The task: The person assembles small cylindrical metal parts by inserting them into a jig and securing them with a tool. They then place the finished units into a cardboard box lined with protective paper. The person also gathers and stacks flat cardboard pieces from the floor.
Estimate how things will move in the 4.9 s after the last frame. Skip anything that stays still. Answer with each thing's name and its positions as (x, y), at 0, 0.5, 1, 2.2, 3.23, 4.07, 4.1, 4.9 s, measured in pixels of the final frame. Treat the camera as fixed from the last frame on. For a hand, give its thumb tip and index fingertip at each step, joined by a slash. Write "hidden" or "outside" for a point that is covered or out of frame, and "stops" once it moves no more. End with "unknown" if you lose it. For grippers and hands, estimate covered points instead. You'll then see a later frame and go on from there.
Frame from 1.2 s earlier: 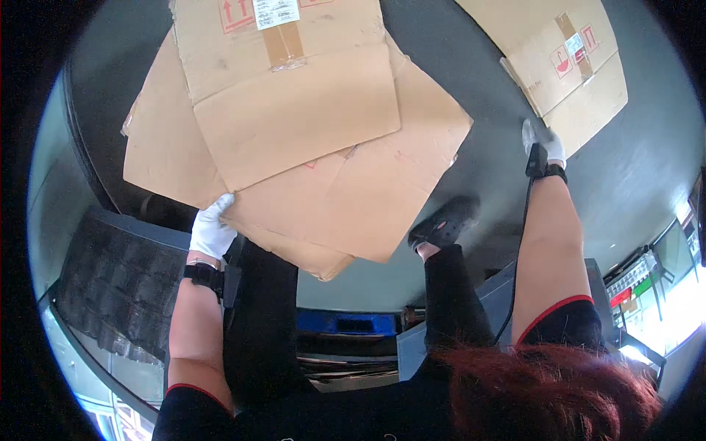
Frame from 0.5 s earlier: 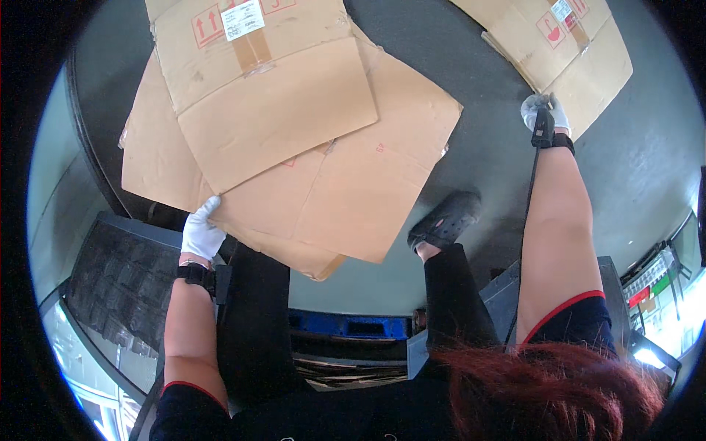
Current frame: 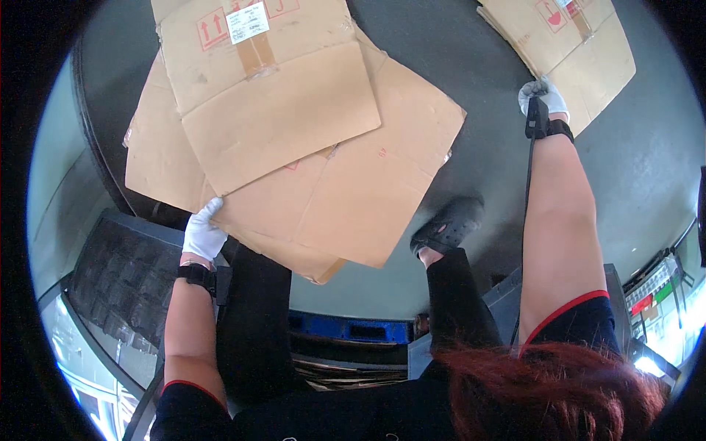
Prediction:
stack of flattened cardboard boxes: (291, 132) (284, 124) (247, 113) (484, 208) (508, 334) (442, 309) (441, 304) (447, 285)
flattened cardboard box with red symbols and label: (568, 39) (599, 44) (276, 13) (526, 141) (515, 372) (442, 345) (443, 337) (448, 302)
left hand: (217, 202)/(221, 190) (218, 192)/(222, 176) (263, 145)/(275, 134) (206, 204)/(224, 167) (425, 403)/(455, 402) (475, 321)/(480, 314) (471, 311)/(476, 305) (463, 276)/(462, 267)
right hand: (542, 74)/(544, 85) (601, 74)/(589, 63) (364, 105)/(351, 112) (505, 305)/(501, 300) (502, 307)/(509, 288) (396, 302)/(403, 294) (392, 301)/(399, 292) (398, 291)/(396, 281)

